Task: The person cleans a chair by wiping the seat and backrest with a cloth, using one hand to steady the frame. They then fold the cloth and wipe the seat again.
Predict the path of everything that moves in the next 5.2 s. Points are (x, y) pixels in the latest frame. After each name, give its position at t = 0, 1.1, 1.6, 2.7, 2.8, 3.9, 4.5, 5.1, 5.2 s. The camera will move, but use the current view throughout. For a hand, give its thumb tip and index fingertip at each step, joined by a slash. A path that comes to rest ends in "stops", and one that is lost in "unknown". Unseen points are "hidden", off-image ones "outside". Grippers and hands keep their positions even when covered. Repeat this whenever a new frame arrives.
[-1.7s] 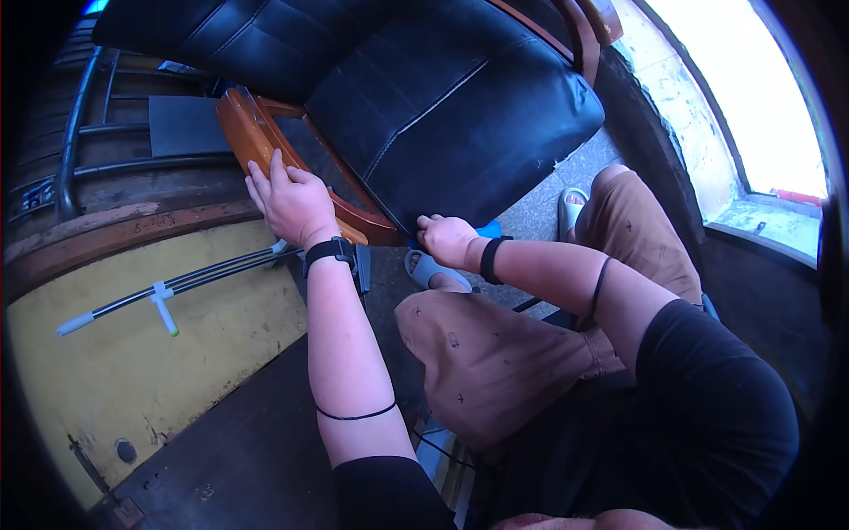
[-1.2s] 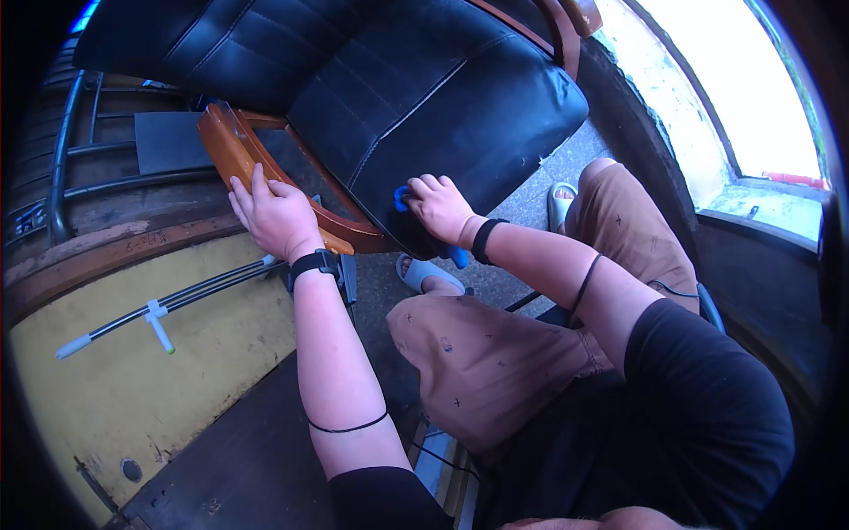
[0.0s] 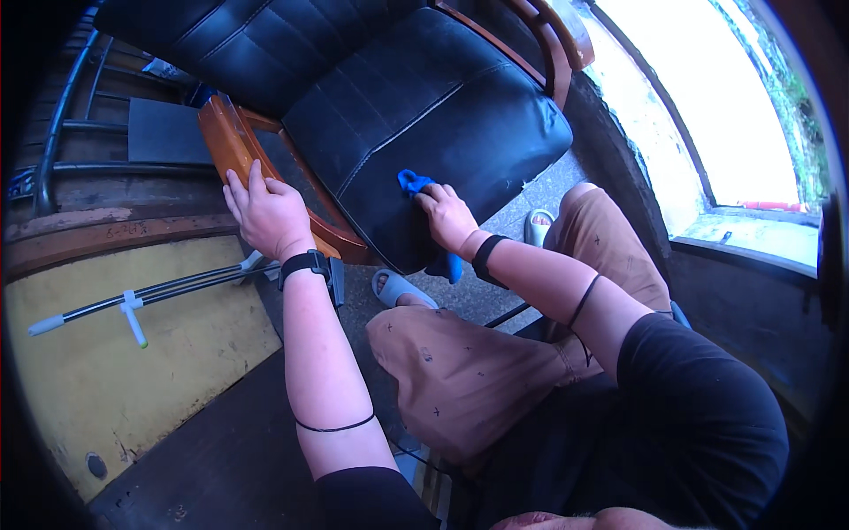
blue cleaning cloth: (415, 184) (448, 235) (519, 155) (481, 190) (476, 194) (479, 198) (478, 190) (475, 199) (480, 202)
right hand: (430, 212)/(417, 199) (454, 251)/(452, 248) (528, 169)/(534, 158) (489, 185)/(494, 180) (482, 195)/(486, 187) (481, 205)/(488, 207) (483, 196)/(489, 200) (483, 206)/(483, 206) (484, 208)/(484, 210)

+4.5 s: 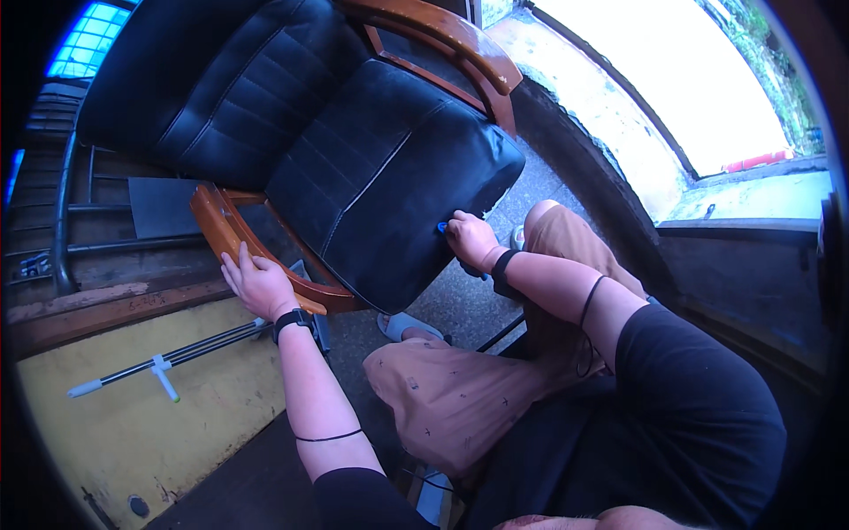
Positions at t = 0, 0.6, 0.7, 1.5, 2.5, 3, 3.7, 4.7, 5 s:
right hand: (448, 232)/(455, 235) (451, 241)/(452, 241) (453, 243)/(454, 244) (444, 250)/(447, 248) (453, 233)/(457, 226) (454, 229)/(458, 221) (452, 230)/(457, 220) (444, 225)/(457, 218) (445, 255)/(452, 245)

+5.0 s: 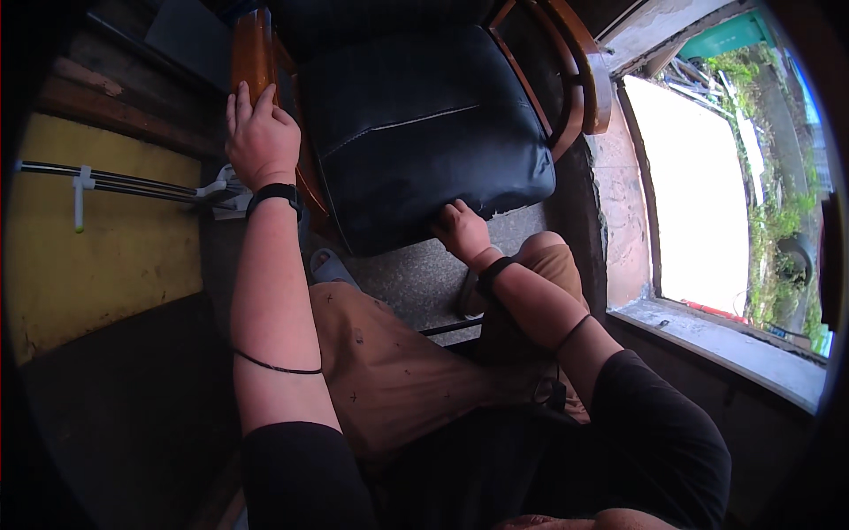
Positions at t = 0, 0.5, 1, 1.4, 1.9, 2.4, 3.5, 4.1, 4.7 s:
blue cleaning cloth: (444, 217) (442, 218) (446, 217) (438, 217) (481, 203) (460, 204) (555, 193) (524, 212) (459, 207)
right hand: (436, 226)/(448, 222) (437, 227)/(447, 222) (436, 225)/(449, 219) (437, 227)/(445, 221) (509, 158)/(514, 165) (462, 201)/(461, 195) (577, 171)/(575, 174) (536, 213)/(538, 208) (494, 161)/(498, 160)

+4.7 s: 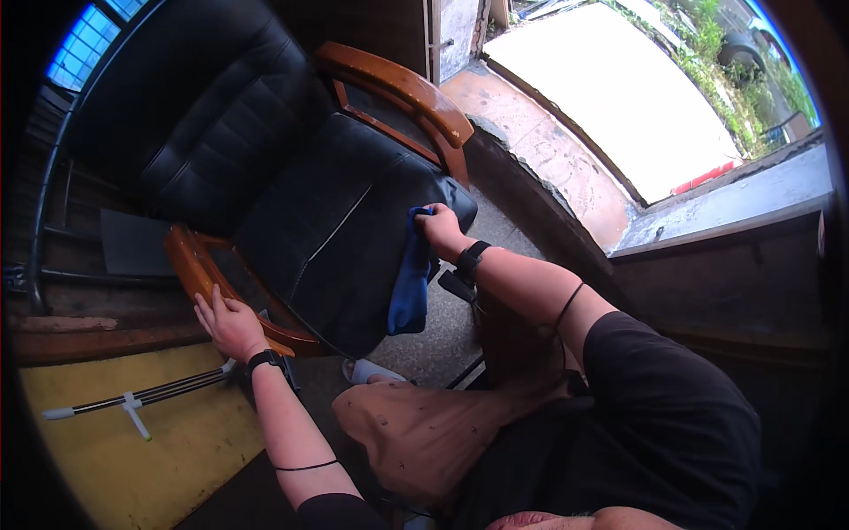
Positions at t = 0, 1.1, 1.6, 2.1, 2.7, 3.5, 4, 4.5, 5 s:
blue cleaning cloth: (413, 272) (429, 257) (434, 269) (453, 245) (460, 241) (462, 235) (464, 235) (464, 227) (498, 220)
right hand: (415, 217)/(419, 213) (414, 246)/(399, 245) (410, 245)/(394, 245) (435, 226)/(414, 218) (445, 229)/(428, 207) (445, 228)/(425, 205) (444, 228)/(426, 204) (442, 218)/(433, 191) (483, 208)/(476, 204)

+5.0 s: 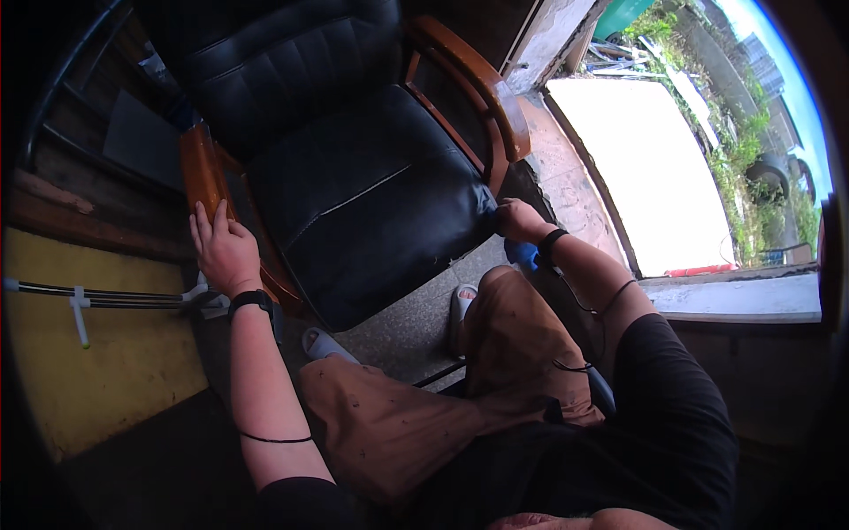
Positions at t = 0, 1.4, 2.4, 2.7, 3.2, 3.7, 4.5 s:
blue cleaning cloth: (511, 241) (497, 227) stops
right hand: (501, 225)/(496, 219) (488, 207)/(490, 206) (481, 208)/(484, 199) (478, 207)/(482, 199) stops

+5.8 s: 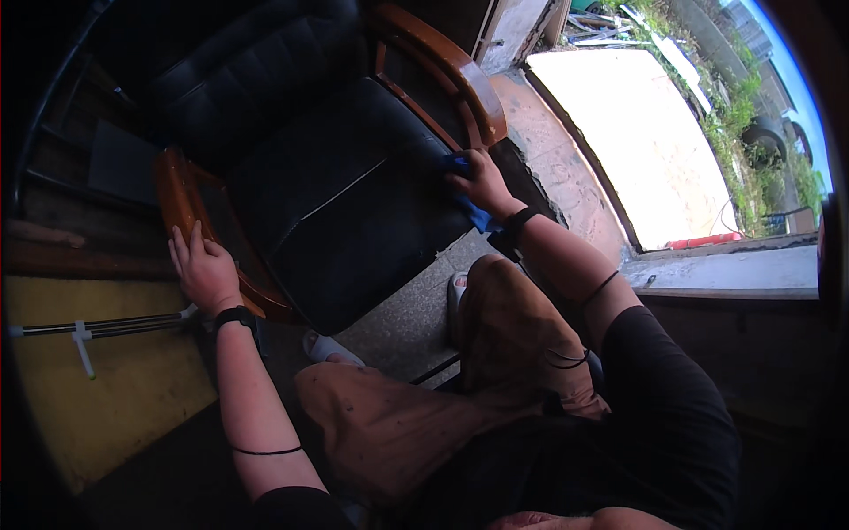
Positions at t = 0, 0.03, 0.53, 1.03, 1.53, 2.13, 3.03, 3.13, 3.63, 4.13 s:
blue cleaning cloth: (463, 185) (463, 180) (472, 196) (468, 198) (457, 207) (340, 286) (319, 266) (359, 279) (314, 282) (436, 187)
right hand: (452, 184)/(459, 164) (452, 191)/(455, 168) (470, 189)/(468, 181) (463, 194)/(460, 185) (446, 193)/(446, 181) (353, 295)/(345, 287) (328, 274)/(315, 261) (349, 226)/(343, 203) (295, 305)/(277, 292) (426, 149)/(423, 140)

